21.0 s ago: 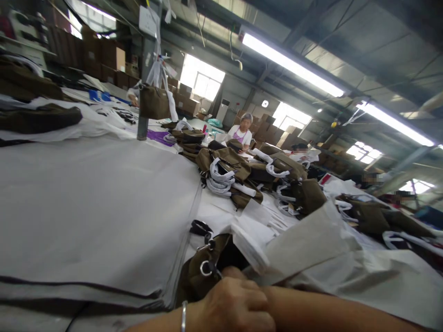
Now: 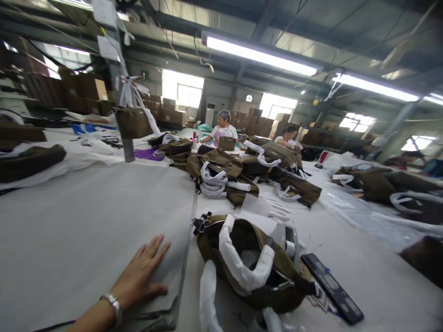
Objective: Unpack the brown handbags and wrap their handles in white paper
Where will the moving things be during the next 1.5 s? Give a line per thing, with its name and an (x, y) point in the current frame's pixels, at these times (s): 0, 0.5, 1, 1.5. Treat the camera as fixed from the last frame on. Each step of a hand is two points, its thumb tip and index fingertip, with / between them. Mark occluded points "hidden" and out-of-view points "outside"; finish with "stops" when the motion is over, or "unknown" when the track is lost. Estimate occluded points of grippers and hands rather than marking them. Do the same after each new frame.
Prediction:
brown handbag with white-wrapped handles: (249, 267) (249, 244) stops
large white paper sheet: (90, 235) (90, 235) (88, 237) (77, 234)
left hand: (158, 283)/(167, 243) (162, 256)/(165, 243) (159, 245)/(159, 250) (144, 232)/(147, 238)

